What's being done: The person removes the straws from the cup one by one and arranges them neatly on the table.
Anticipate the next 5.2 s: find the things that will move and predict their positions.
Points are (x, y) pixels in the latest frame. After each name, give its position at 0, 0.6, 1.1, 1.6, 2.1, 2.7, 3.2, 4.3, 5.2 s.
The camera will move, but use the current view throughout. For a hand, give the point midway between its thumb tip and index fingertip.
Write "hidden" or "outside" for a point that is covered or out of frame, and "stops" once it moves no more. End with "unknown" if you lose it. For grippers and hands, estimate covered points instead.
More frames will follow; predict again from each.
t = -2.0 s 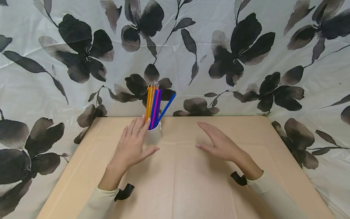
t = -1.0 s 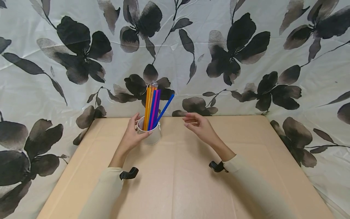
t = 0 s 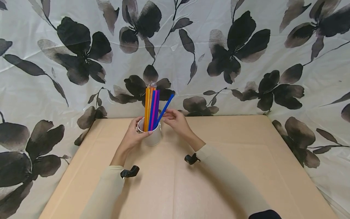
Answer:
blue straw: (162, 114) (162, 115) (165, 108) (171, 100) (174, 112) (178, 122) (176, 131) (177, 137) (175, 142)
right hand: (162, 115) (159, 117) (162, 108) (168, 98) (174, 106) (177, 117) (175, 123) (175, 130) (172, 136)

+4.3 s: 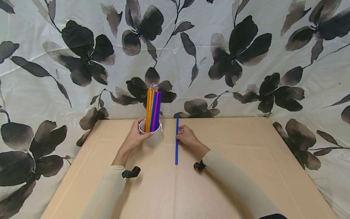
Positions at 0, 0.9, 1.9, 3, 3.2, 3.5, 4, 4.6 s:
right hand: (176, 133) (172, 139) (173, 135) (166, 122) (164, 120) (162, 119) (155, 118) (149, 120)

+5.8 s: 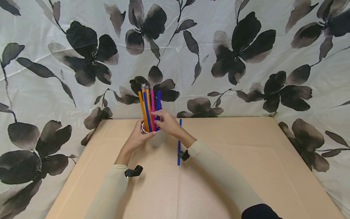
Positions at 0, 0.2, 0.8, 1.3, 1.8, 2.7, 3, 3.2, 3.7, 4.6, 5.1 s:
pink straw: (153, 114) (154, 113) (160, 107) (163, 102) (168, 103) (178, 116) (181, 119) (184, 122) (189, 127) (190, 134) (189, 138)
right hand: (151, 118) (152, 117) (155, 108) (159, 102) (165, 101) (175, 111) (178, 114) (181, 116) (186, 122) (188, 129) (187, 133)

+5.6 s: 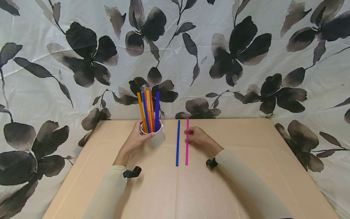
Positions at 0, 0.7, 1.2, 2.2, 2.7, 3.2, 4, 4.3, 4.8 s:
right hand: (184, 137) (184, 138) (184, 137) (185, 137) (181, 133) (173, 127) (163, 121) (158, 120) (151, 119)

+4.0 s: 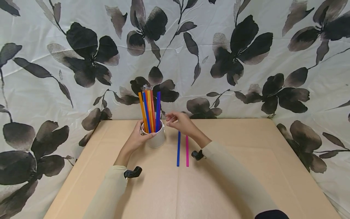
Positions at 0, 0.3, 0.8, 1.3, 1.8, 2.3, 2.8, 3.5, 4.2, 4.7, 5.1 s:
orange straw: (144, 114) (144, 114) (144, 114) (144, 114) (144, 115) (149, 115) (154, 112) (161, 104) (170, 99) (176, 104) (184, 109)
right hand: (165, 121) (160, 119) (152, 119) (146, 119) (144, 121) (147, 120) (151, 116) (157, 107) (167, 101) (174, 103) (182, 108)

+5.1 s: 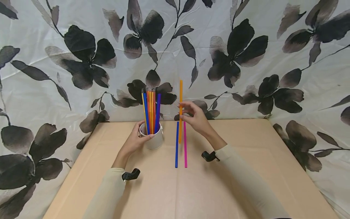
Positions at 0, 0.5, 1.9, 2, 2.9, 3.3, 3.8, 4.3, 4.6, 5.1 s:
orange straw: (180, 111) (188, 119) (197, 135) (197, 136) (194, 145) stops
right hand: (179, 110) (187, 116) (195, 130) (195, 131) (191, 140) (191, 141) (192, 140) (192, 138) (192, 135) (187, 131)

